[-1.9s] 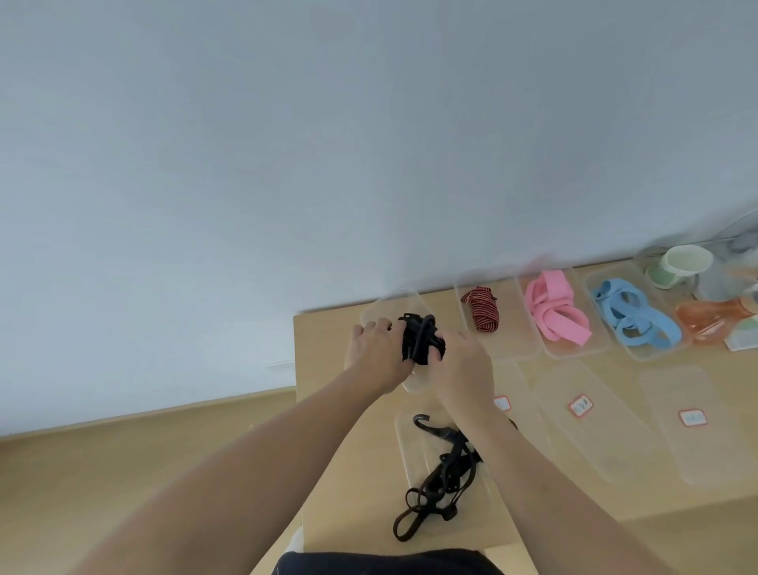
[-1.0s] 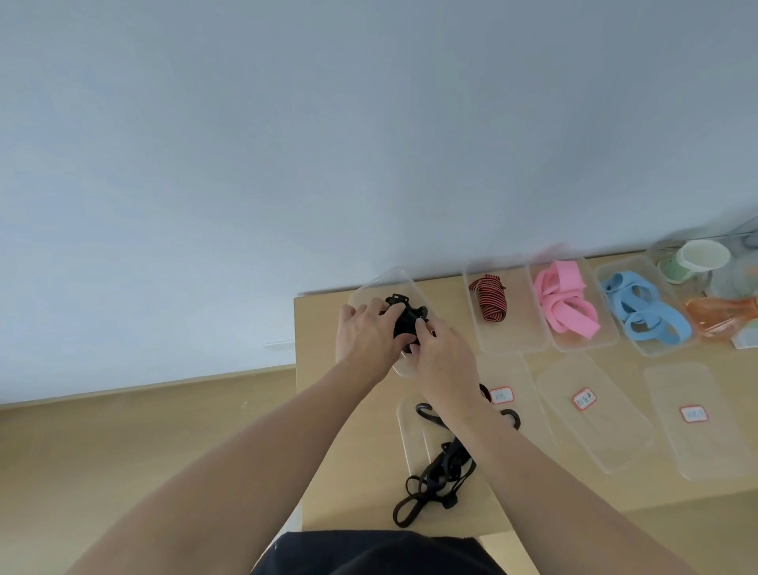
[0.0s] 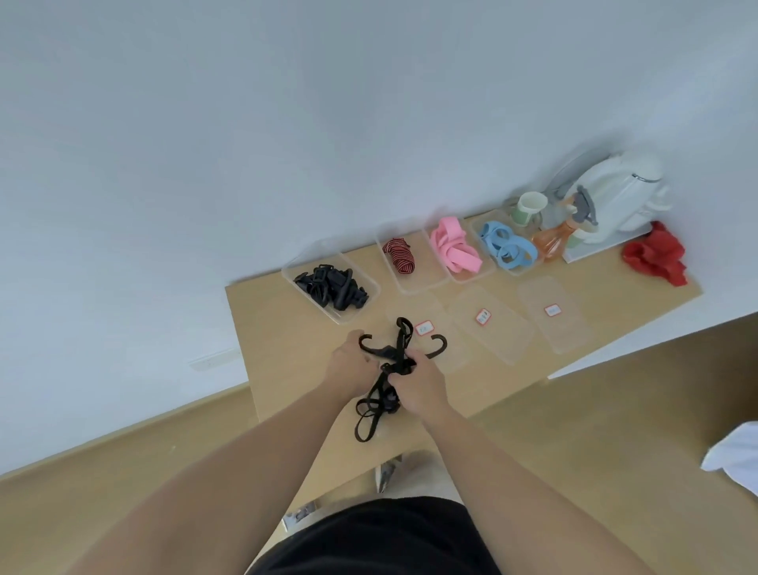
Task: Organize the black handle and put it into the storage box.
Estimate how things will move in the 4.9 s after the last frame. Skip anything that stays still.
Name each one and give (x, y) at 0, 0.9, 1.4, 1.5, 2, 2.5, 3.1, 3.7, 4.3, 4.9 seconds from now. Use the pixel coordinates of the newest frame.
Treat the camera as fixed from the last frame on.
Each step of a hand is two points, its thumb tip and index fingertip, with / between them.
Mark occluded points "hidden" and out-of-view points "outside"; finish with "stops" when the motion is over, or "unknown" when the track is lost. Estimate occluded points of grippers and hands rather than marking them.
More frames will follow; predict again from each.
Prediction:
black strap handle with hooks: (386, 379) (400, 349) (398, 360) (398, 360) (409, 355) (402, 349) (365, 332) (288, 300) (148, 269) (166, 369)
left hand: (373, 358)/(363, 335) (398, 336)/(397, 329) (407, 334)/(406, 338) (400, 345)/(404, 345) (404, 356)/(406, 341) (409, 315)/(397, 316) (337, 273)/(373, 288) (279, 219)/(278, 215) outside outside
right hand: (390, 376)/(400, 354) (413, 334)/(402, 327) (411, 334)/(398, 328) (406, 337)/(414, 334) (420, 325)/(418, 325) (410, 334)/(428, 318) (374, 284)/(364, 296) (284, 241)/(268, 264) (351, 208)/(332, 200) (230, 240)/(245, 222)

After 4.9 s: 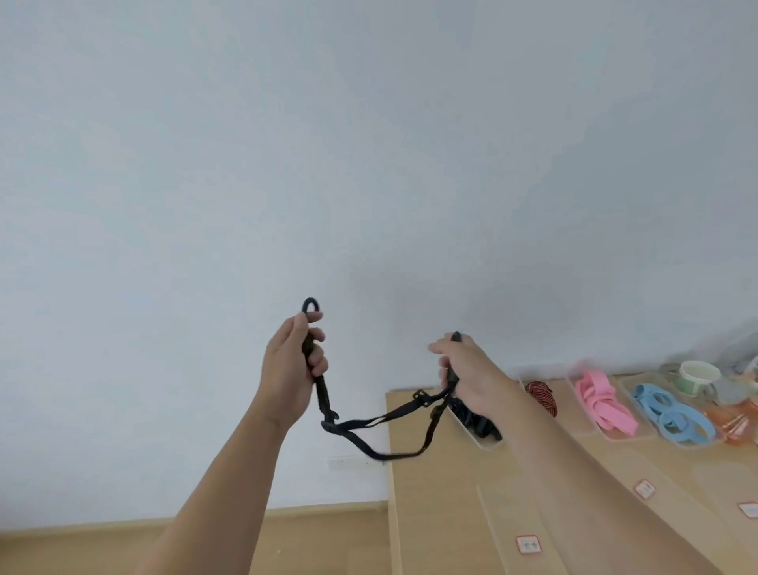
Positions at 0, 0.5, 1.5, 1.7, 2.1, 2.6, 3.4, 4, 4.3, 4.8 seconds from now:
black strap handle with hooks: (379, 429) (375, 407) (364, 380) (352, 368) (351, 381) (370, 369) (383, 338) (385, 335) (386, 331) (390, 340)
left hand: (301, 319)/(321, 319) (380, 322)/(388, 320) (327, 345)/(317, 384) (321, 323)/(332, 358) (337, 308)/(343, 340) (351, 300)/(356, 315) (341, 278)/(344, 289) (347, 277)/(344, 288) (350, 280)/(343, 284) (376, 320)/(373, 317)
right hand: (429, 352)/(437, 343) (354, 364)/(360, 393) (351, 373)/(358, 369) (331, 341)/(325, 337) (350, 319)/(325, 297) (348, 319)/(340, 331) (344, 333)/(355, 339) (370, 326)/(363, 342) (373, 314)/(362, 332) (378, 352)/(394, 359)

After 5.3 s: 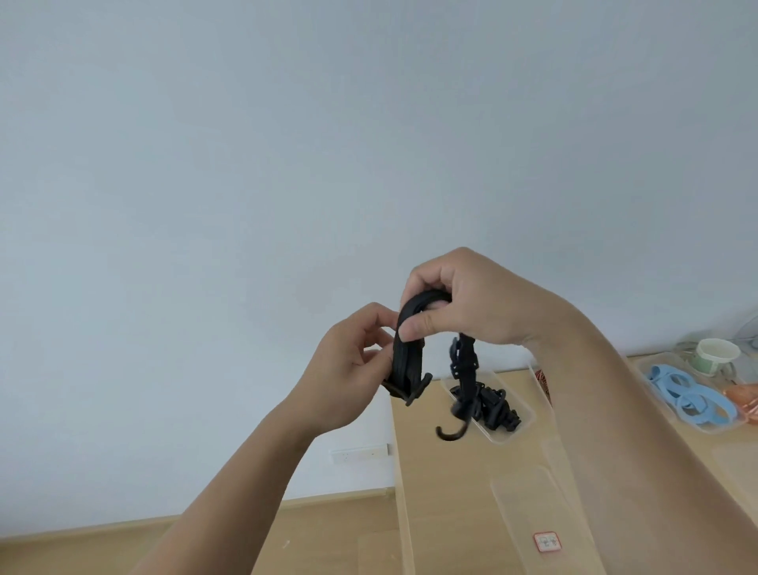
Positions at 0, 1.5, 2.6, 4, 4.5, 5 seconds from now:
black strap handle with hooks: (424, 351) (415, 350) (411, 359) (400, 363) stops
left hand: (394, 338)/(406, 335) (408, 331)/(422, 328) (398, 350)/(397, 343) (380, 336)/(392, 349) (391, 351)/(393, 352) (390, 357)/(391, 368)
right hand: (401, 331)/(411, 321) (409, 311)/(407, 330) (406, 343)/(403, 328) (400, 341)/(408, 336) (420, 338)/(411, 348) (417, 350)/(403, 364)

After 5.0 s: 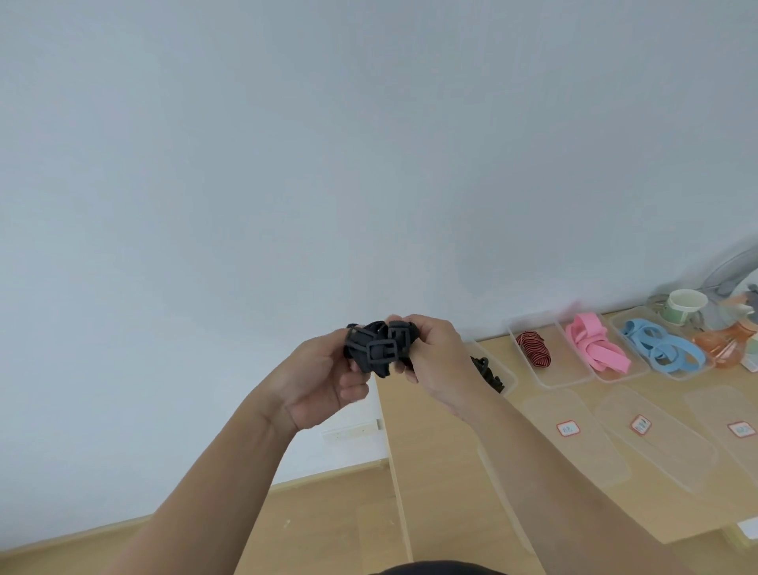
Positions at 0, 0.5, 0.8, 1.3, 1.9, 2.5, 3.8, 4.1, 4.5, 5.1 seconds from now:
black strap handle with hooks: (380, 345) (365, 330) (375, 308) (356, 292) (371, 316) (362, 293) (368, 316) (354, 310) (347, 303) (365, 316)
left hand: (365, 339)/(367, 351) (344, 322)/(349, 328) (352, 319)/(367, 309) (345, 302)/(342, 296) (351, 303)/(344, 315) (350, 300)/(345, 306) (348, 294)/(339, 321) (341, 308)/(321, 322) (338, 314)/(331, 304) (369, 305)/(353, 324)
right hand: (394, 330)/(380, 345) (384, 360)/(384, 392) (405, 321)/(408, 336) (418, 325)/(410, 369) (379, 343)/(390, 358) (404, 297)/(382, 300) (440, 321)/(439, 357) (422, 349)/(426, 379) (373, 383)/(385, 399) (380, 324)/(390, 353)

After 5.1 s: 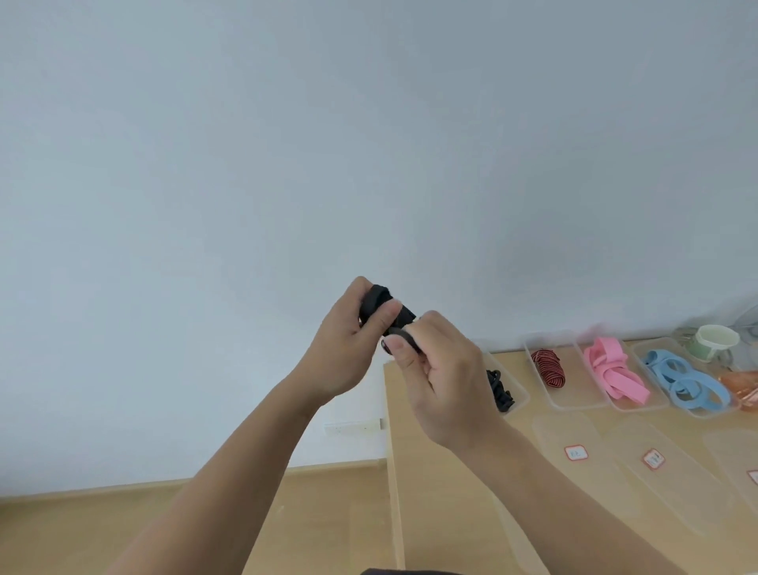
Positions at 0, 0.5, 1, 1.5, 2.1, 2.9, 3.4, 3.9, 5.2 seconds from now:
black strap handle with hooks: (387, 314) (408, 332) (421, 342) (421, 341) (417, 364) (417, 360) (414, 338) (408, 347) (502, 398)
left hand: (392, 304)/(374, 321) (402, 330)/(399, 335) (408, 346)/(417, 326) (418, 332)/(409, 333) (424, 335)/(402, 341) (423, 322)/(403, 321) (407, 309)/(408, 316) (407, 303)/(396, 329) (479, 370)/(490, 380)
right hand: (402, 323)/(408, 353) (420, 289)/(412, 333) (442, 282)/(402, 328) (438, 283)/(404, 336) (420, 309)/(415, 332) (423, 302)/(390, 336) (395, 351)/(409, 318) (397, 355)/(392, 324) (501, 379)/(493, 380)

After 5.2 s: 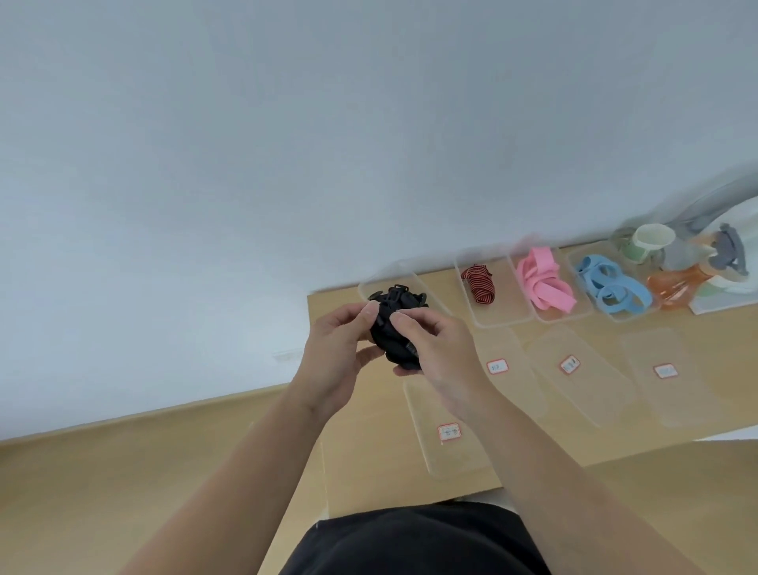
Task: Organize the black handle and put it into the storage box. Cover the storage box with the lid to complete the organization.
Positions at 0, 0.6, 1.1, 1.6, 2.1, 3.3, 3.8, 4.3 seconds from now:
black strap handle with hooks: (397, 337) (428, 344) (413, 310) (402, 317) stops
clear plastic lid with label: (447, 424) (447, 424) (447, 424) (447, 424) (447, 424) (449, 425) (451, 423) (439, 411)
left hand: (373, 308)/(387, 316) (410, 327)/(417, 334) (393, 317)/(395, 310) (394, 309)/(384, 315) (396, 315)/(402, 291) (414, 391)/(417, 391) (420, 401)/(424, 397) (407, 381)/(400, 375)
right hand: (395, 316)/(387, 318) (420, 337)/(413, 336) (402, 328)/(408, 308) (399, 338)/(407, 311) (403, 337)/(407, 321) (437, 381)/(444, 378) (447, 392)/(438, 368) (461, 366)/(461, 349)

